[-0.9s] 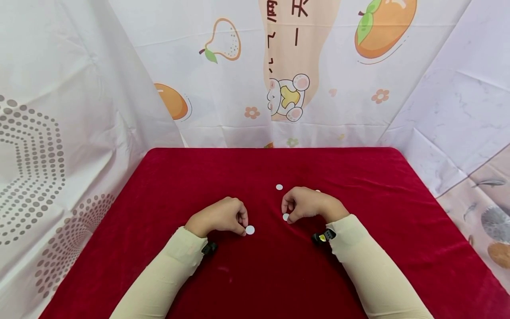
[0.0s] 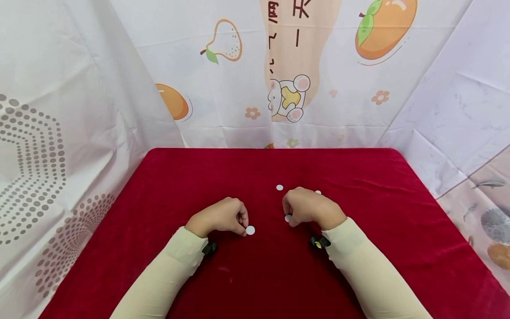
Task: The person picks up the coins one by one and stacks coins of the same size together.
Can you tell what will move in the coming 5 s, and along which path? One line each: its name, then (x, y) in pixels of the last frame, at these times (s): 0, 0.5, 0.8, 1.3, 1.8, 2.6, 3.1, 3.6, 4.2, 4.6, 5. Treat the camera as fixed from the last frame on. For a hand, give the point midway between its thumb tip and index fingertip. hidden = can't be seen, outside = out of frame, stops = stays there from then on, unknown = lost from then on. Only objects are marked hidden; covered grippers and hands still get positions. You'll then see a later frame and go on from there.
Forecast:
medium silver coin: (288, 218) (289, 219) (286, 219) (281, 225) stops
left hand: (242, 235) (242, 235) (242, 235) (242, 235) (241, 235) (242, 234) (242, 234) (242, 234) (242, 234) (242, 234) (242, 223)
right hand: (287, 221) (288, 222) (285, 222) (281, 229) (281, 235) (281, 232) stops

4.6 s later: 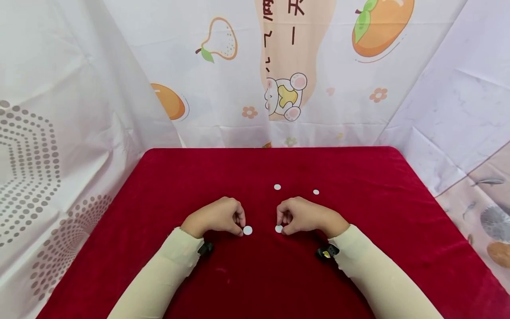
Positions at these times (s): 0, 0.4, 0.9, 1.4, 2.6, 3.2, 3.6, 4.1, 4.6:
left hand: (239, 234) (239, 223) (252, 209) (262, 202) (280, 189) (278, 190) (276, 189) (277, 188) (274, 183)

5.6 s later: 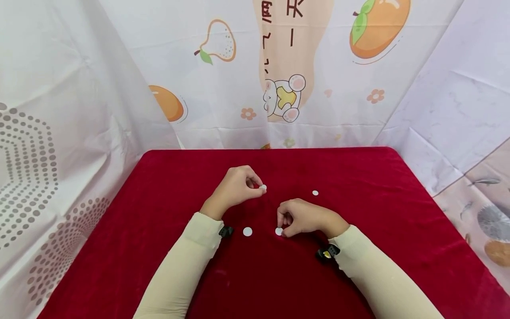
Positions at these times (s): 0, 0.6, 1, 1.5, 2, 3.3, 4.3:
medium silver coin: (264, 188) (270, 201) (275, 210) (278, 220) (278, 223) (277, 230) (277, 231)
left hand: (262, 190) (269, 203) (273, 213) (276, 223) (275, 228) (273, 235) (271, 233)

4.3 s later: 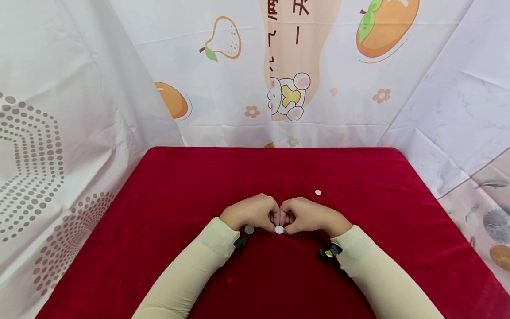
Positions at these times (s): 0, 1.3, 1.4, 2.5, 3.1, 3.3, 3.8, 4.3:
right hand: (283, 228) (281, 229) (281, 229) (283, 228) (287, 217) (291, 213) (302, 207) (311, 204)

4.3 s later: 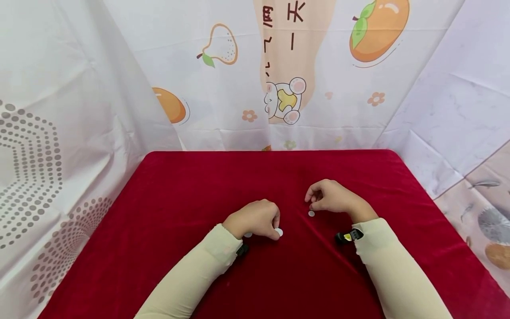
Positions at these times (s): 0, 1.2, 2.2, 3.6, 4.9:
right hand: (309, 206) (314, 210) (313, 212) (316, 216) (318, 209)

